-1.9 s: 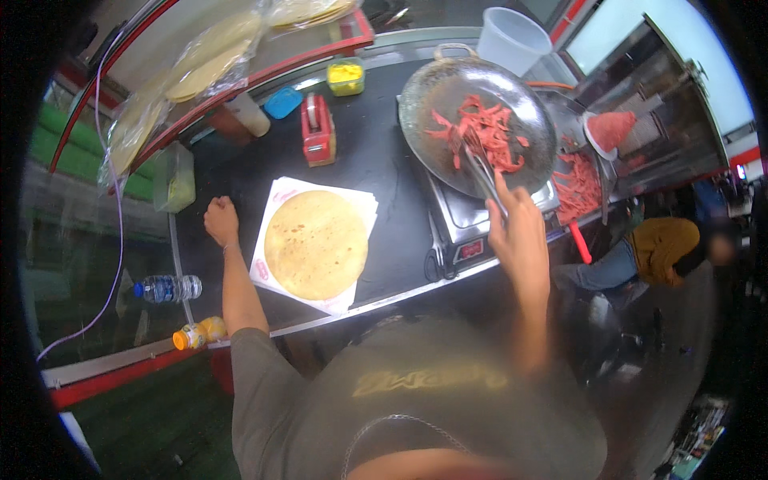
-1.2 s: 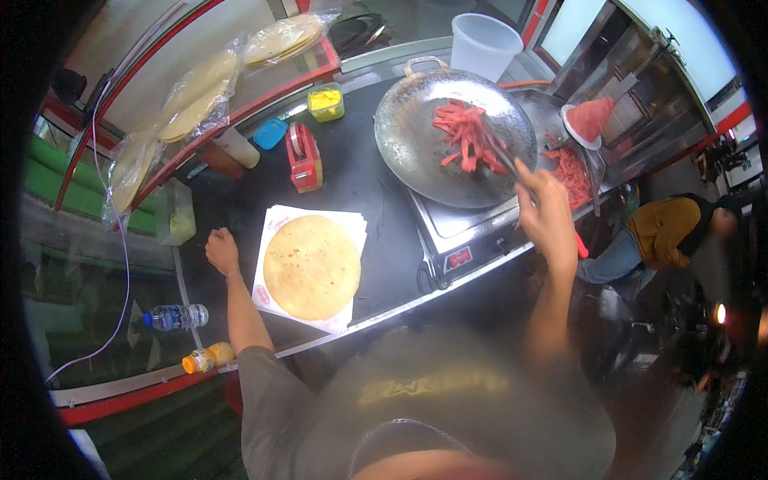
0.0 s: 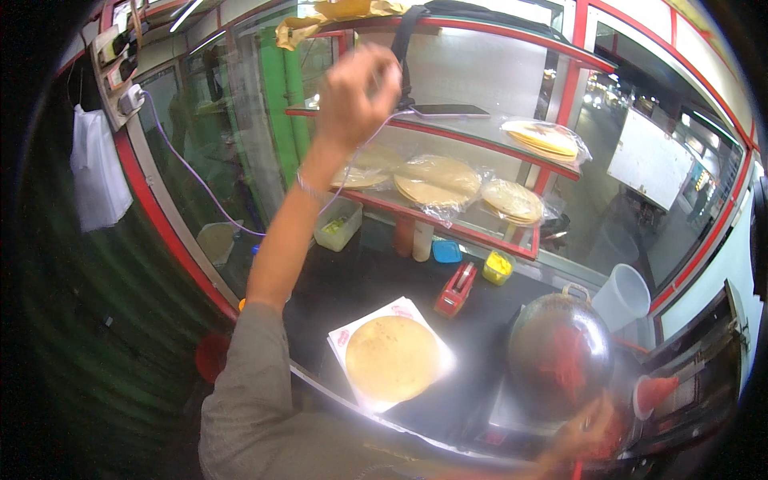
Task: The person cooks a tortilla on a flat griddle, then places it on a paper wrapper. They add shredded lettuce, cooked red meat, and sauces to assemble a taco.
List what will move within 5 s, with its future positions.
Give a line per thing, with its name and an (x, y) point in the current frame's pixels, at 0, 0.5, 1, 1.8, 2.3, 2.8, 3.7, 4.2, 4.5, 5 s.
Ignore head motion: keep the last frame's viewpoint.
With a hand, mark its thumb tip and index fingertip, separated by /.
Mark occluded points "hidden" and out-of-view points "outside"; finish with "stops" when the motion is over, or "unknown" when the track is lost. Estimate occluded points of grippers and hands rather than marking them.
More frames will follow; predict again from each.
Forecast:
green pack of disposable gloves: hidden hidden hidden (408, 290) (390, 361) (424, 324) (432, 322) (428, 319) (425, 323) (418, 321)
left hand: (389, 73)/(389, 71) (334, 12)/outside (335, 9)/(343, 8) (349, 205)/(355, 192) (382, 342)/(389, 317) (406, 318)/(428, 320) (429, 329)/(437, 330) (421, 320)/(433, 322) (417, 321)/(432, 324) (413, 323)/(424, 327)
right hand: (596, 400)/(602, 391) (505, 386)/(511, 372) (511, 385)/(519, 368) (441, 368)/(449, 342) (389, 365)/(392, 341) (440, 371)/(415, 348) (432, 364)/(431, 355) (427, 361)/(419, 343) (427, 357)/(419, 342) (418, 361)/(415, 352)

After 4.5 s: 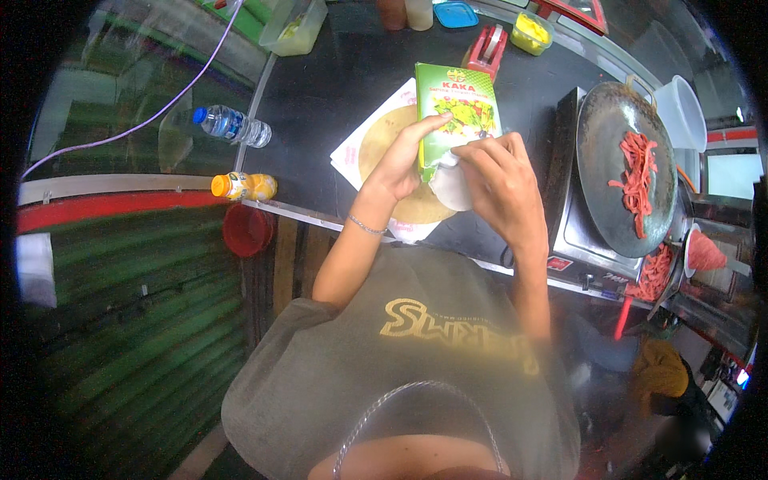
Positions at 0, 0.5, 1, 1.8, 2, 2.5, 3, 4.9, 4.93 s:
green pack of disposable gloves: (457, 118) (445, 114) (461, 128) (353, 37) hidden hidden hidden hidden hidden
left hand: (444, 115)/(465, 114) (438, 118)/(454, 118) (454, 188)/(447, 116) (345, 96)/(280, 51) unknown
right hand: (471, 168)/(457, 150) (458, 172)/(451, 161) (466, 177)/(465, 174) (498, 281)/(499, 265) (499, 250)/(505, 240) (469, 235)/(468, 224) (523, 189)/(537, 158) (480, 193)/(469, 174) (477, 194)/(465, 174)

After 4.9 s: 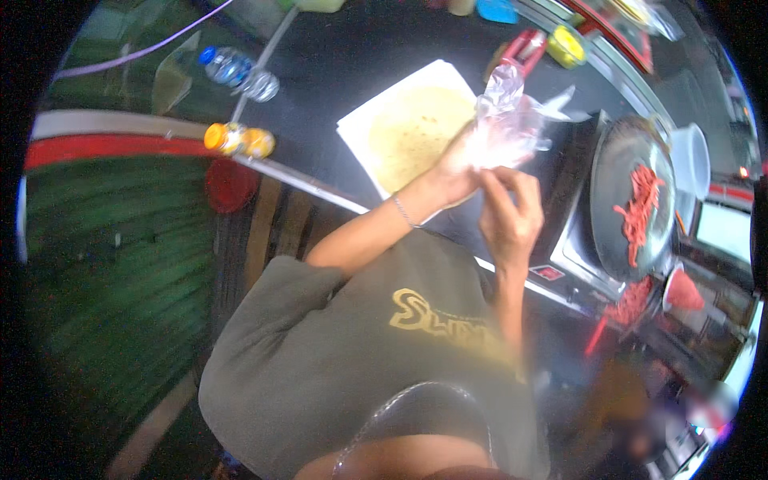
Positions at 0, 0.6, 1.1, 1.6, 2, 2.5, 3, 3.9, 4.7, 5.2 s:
metal tongs: hidden hidden hidden (624, 279) (649, 274) (644, 244) (656, 220) (636, 253) (655, 242) (656, 218)
bunch of cooked red meat strips: (641, 206) (641, 206) (641, 206) (641, 206) (641, 206) (643, 199) (651, 183) (634, 212) (644, 213) (637, 209)
left hand: (481, 101)/(522, 106) (477, 86)/(516, 71) (387, 98)/(469, 31) (329, 34)/(373, 45) (298, 44)/(313, 58) (301, 43)/(319, 61) stops
right hand: (490, 191)/(484, 169) (455, 188)/(465, 181) (447, 190)/(452, 181) (629, 278)/(634, 273) (640, 294)/(640, 292) (634, 275)/(648, 255) (654, 239)/(669, 219) (630, 289)/(646, 268) (645, 267)/(656, 252) (645, 246)/(658, 228)

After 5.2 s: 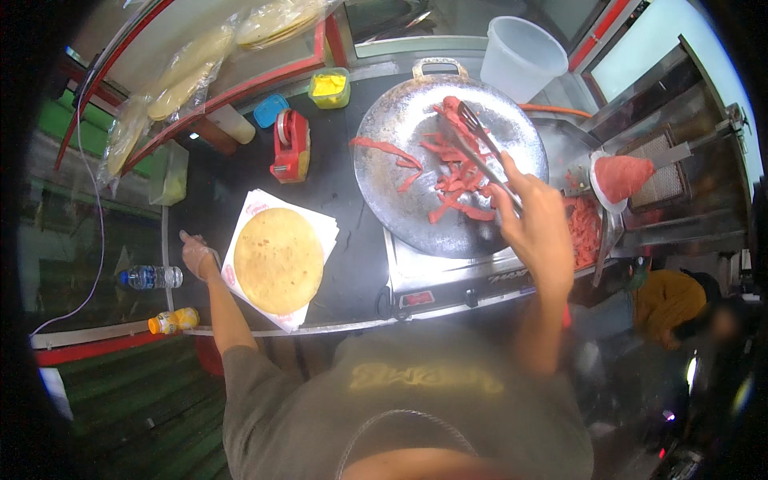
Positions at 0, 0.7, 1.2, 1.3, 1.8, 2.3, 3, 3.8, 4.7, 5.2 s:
metal tongs: (485, 152) (495, 192) (561, 181) (563, 176) (503, 188) (440, 128) (485, 130) (506, 210) (564, 163) (577, 176)
bunch of cooked red meat strips: (456, 168) (465, 180) (545, 153) (548, 146) (555, 156) stops
left hand: (183, 232)/(201, 239) (185, 229)/(199, 239) (184, 232)/(199, 241) (185, 234)/(197, 239) (189, 233)/(197, 241) (191, 234)/(194, 238) (194, 242)/(186, 236) (191, 243)/(186, 237) (190, 248)/(186, 240) (187, 251)/(180, 244)
right hand: (498, 191)/(499, 159) (514, 233)/(517, 199) (563, 218)/(573, 186) (564, 203)/(572, 170) (542, 235)/(518, 196) (487, 171)/(460, 137) (524, 180)/(503, 139) (540, 260)/(518, 223) (565, 189)/(569, 171) (583, 218)/(591, 191)

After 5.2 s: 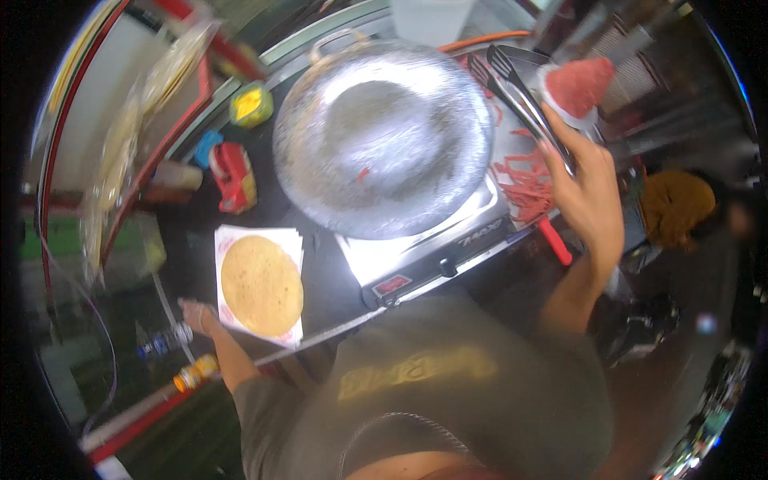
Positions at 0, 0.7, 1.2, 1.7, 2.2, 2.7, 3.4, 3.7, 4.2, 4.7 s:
metal tongs: (521, 102) (538, 110) (490, 79) hidden hidden hidden (318, 225) (313, 225) (276, 233) (293, 265)
clear plastic lettuce container: (144, 258) (144, 258) (144, 258) (144, 258) (141, 249) (183, 241) (187, 265) stops
handful of shredded lettuce: hidden hidden hidden hidden hidden hidden (168, 253) (161, 265) (241, 268) (245, 281)
left hand: (190, 303)/(182, 299) (190, 297)/(190, 294) (195, 288)/(200, 291) (193, 287)/(201, 292) (159, 253)/(147, 253) (188, 235)/(185, 234) (169, 255)/(165, 244) (164, 259)/(158, 251) (242, 269)/(236, 254) (257, 297)/(244, 277)
right hand: (543, 148)/(544, 114) (542, 159)/(551, 132) (501, 102)/(510, 81) (533, 216)/(526, 219) (486, 233)/(495, 232) (474, 251)/(485, 249) (315, 261)/(318, 255) (310, 260)/(316, 255) (301, 270)/(298, 248) (324, 282)/(309, 259)

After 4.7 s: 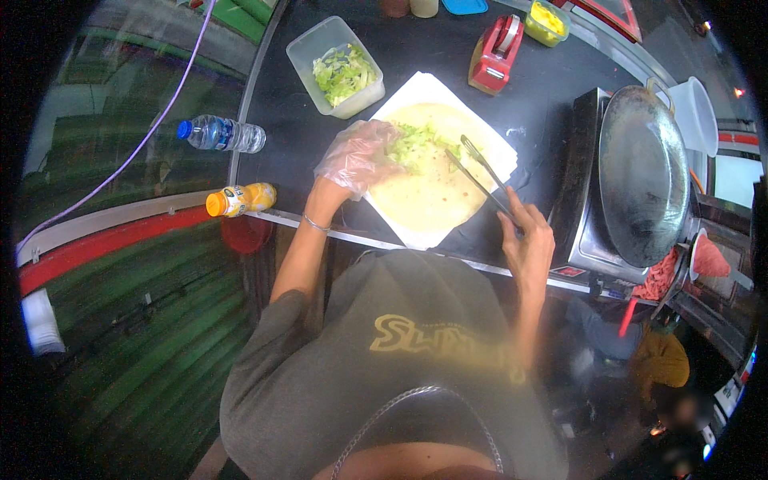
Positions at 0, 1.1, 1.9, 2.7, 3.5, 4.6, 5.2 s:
metal tongs: (484, 178) (459, 183) (486, 172) (480, 187) (671, 240) (706, 241) (470, 200)
bunch of cooked red meat strips: (682, 197) (682, 197) (682, 197) (682, 197) (682, 197) (720, 223) (441, 195)
handful of shredded lettuce: (414, 146) (436, 143) (429, 143) (424, 159) stops
left hand: (400, 168)/(399, 137) (418, 146)/(421, 137) (398, 119)/(398, 77) (396, 171)/(393, 147) (331, 156)/(327, 148) (329, 156)/(326, 161) (407, 197)/(392, 165)
right hand: (503, 218)/(508, 189) (480, 212)/(481, 180) (502, 211)/(509, 183) (505, 223)/(512, 192) (666, 253)/(668, 248) (698, 263)/(704, 254) (519, 223)/(507, 198)

